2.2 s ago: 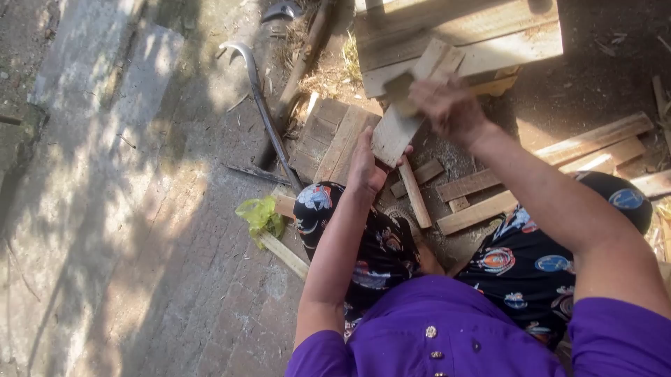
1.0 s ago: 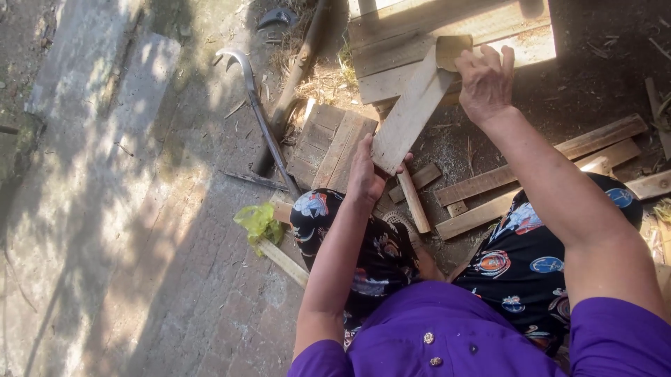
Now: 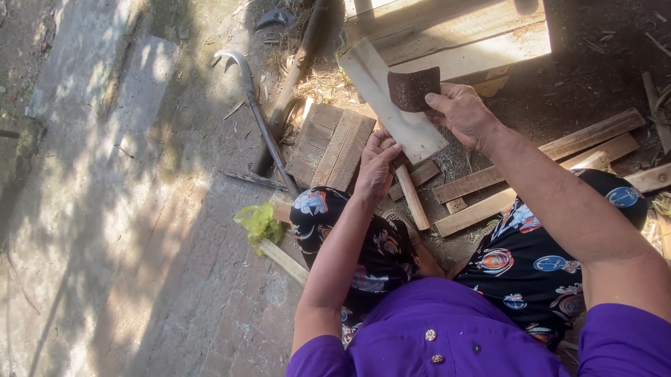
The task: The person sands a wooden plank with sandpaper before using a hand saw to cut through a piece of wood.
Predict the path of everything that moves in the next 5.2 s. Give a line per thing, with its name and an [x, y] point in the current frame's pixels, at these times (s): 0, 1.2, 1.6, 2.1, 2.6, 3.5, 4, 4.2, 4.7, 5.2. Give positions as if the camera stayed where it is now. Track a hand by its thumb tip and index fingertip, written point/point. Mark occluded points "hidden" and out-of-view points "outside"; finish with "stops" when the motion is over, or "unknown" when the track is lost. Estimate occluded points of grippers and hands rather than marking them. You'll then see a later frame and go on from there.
pale thin wooden plank: [392, 102] [393, 104] [395, 101] [391, 107] [391, 109] [399, 106] [397, 109] [388, 86] [397, 104] [401, 104]
piece of sandpaper: [414, 89] [379, 114] [377, 108] [429, 72] [434, 80] [391, 91] [446, 65] [451, 56] [442, 80] [406, 87]
left hand: [399, 146]/[393, 133] [354, 134]/[354, 138] [354, 135]/[348, 144] [352, 139]/[349, 136] [350, 138]/[346, 135] [357, 139]/[355, 135] [358, 136]/[359, 134] [358, 132]/[355, 116] [373, 154]/[342, 114] [360, 139]/[353, 124]
right hand: [426, 95]/[419, 91] [391, 129]/[381, 122] [390, 121]/[382, 117] [436, 86]/[427, 86] [447, 96]/[434, 95] [414, 105]/[394, 100] [451, 77]/[445, 72] [463, 75]/[449, 76] [456, 91]/[443, 90] [419, 93]/[407, 99]

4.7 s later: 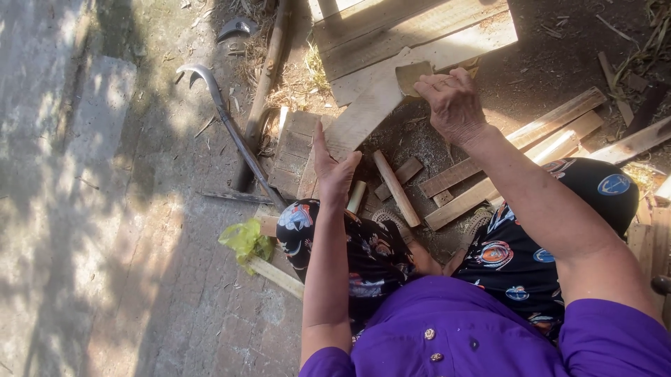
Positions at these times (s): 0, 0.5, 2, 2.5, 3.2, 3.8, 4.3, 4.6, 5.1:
pale thin wooden plank: [373, 106] [376, 105] [376, 106] [374, 110] [367, 91] [374, 132] [370, 107] [386, 98] [386, 104]
piece of sandpaper: [414, 79] [379, 88] [370, 108] [413, 70] [416, 65] [405, 143] [425, 73] [366, 110] [416, 50]
left hand: [354, 157]/[320, 120] [340, 143]/[332, 129] [338, 145]/[329, 134] [342, 147]/[334, 134] [348, 148]/[338, 138] [351, 135]/[334, 107] [327, 130]/[332, 137] [338, 132]/[338, 123] [344, 138]/[345, 131]
right hand: [428, 88]/[415, 88] [394, 93]/[382, 100] [391, 119]/[375, 116] [420, 82]/[411, 82] [429, 79]/[419, 68] [425, 134]/[411, 139] [429, 78]/[416, 65] [383, 118]/[374, 114] [427, 63]/[416, 59]

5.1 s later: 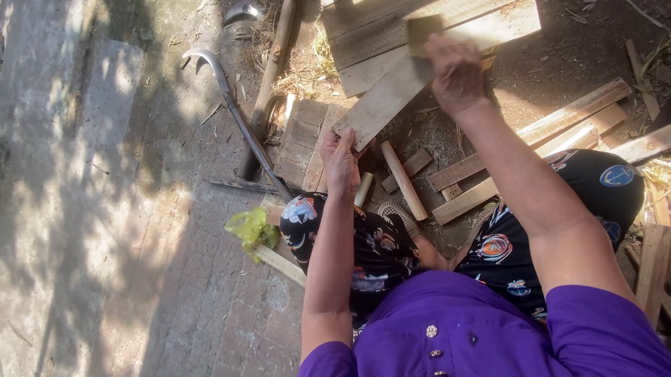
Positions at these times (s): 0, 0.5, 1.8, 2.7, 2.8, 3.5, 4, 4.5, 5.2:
pale thin wooden plank: [392, 93] [393, 95] [390, 88] [389, 87] [387, 88] [394, 84] [399, 88] [401, 78] [401, 69]
piece of sandpaper: [425, 36] [443, 50] [401, 62] [365, 110] [407, 61] [359, 121] [377, 102] [379, 76] [367, 100]
left hand: [349, 128]/[350, 122] [346, 130]/[342, 123] [354, 131]/[355, 124] [346, 130]/[343, 126] [347, 131]/[342, 125] [344, 127]/[342, 121] [333, 127]/[353, 122] [369, 127]/[365, 117] [368, 127]/[366, 115]
right hand: [436, 49]/[425, 45] [457, 69]/[441, 64] [407, 79]/[399, 76] [394, 119]/[375, 114] [430, 80]/[412, 72] [383, 129]/[366, 128] [381, 117]/[375, 113] [384, 96]/[375, 90] [389, 118]/[371, 113]

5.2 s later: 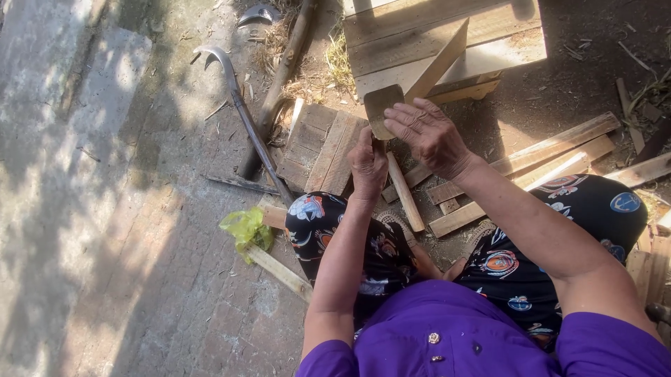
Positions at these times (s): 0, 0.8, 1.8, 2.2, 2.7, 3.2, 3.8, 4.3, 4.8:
pale thin wooden plank: [421, 84] [422, 84] [415, 103] [419, 103] [417, 113] [413, 114] [422, 108] [408, 93] [396, 111]
piece of sandpaper: [385, 110] [482, 30] [456, 52] [483, 45] [466, 55] [445, 75] [472, 50] [412, 97] [427, 64]
left hand: [383, 135]/[382, 123] [381, 141]/[381, 131] [372, 146]/[363, 131] [376, 146]/[369, 128] [376, 148]/[370, 129] [372, 145]/[365, 126] [399, 161]/[382, 118] [377, 134]/[378, 131] [379, 152]/[377, 157]
right hand: [404, 129]/[387, 122] [493, 49]/[477, 41] [455, 64]/[447, 70] [477, 53]/[475, 63] [457, 67]/[457, 72] [449, 81]/[439, 92] [470, 62]/[465, 63] [421, 116]/[406, 107] [432, 83]/[421, 73]

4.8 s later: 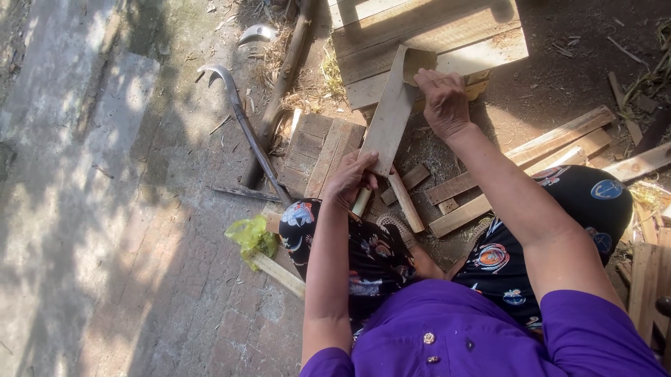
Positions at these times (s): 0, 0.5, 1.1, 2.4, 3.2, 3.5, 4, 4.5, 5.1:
pale thin wooden plank: [390, 112] [401, 132] [394, 111] [394, 117] [387, 113] [384, 114] [385, 112] [385, 115] [401, 90]
piece of sandpaper: [419, 66] [424, 73] [448, 75] [460, 56] [438, 51] [414, 69] [447, 63] [430, 79] [370, 107]
left hand: [375, 153]/[374, 158] [378, 161]/[376, 167] [367, 156]/[366, 154] [332, 132]/[336, 129] [350, 141]/[342, 133] [352, 141]/[342, 135] [349, 140]/[341, 136] [347, 141]/[344, 135] [367, 137]/[367, 120]
right hand: [425, 84]/[414, 75] [409, 88]/[416, 95] [445, 91]/[432, 88] [483, 54]/[477, 53] [435, 63]/[430, 70] [419, 89]/[407, 88] [450, 81]/[443, 80] [431, 87]/[421, 96] [396, 123]/[378, 120]

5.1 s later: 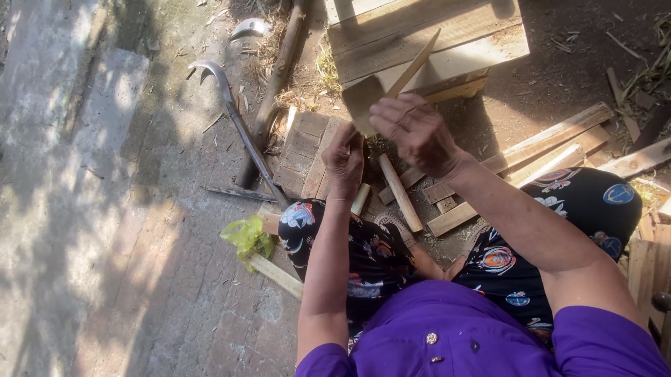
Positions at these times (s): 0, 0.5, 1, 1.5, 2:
pale thin wooden plank: [396, 86] [397, 88] [392, 100] [411, 91] [530, 172]
piece of sandpaper: [365, 104] [406, 55] [418, 53] [516, 36] hidden
left hand: [362, 135]/[361, 117] [361, 133]/[361, 121] [363, 137]/[366, 129] [364, 135]/[365, 124] [478, 187]/[476, 178]
right hand: [392, 120]/[373, 117] [422, 74]/[408, 67] [434, 70]/[420, 68] [541, 41]/[523, 27] [664, 67]/outside

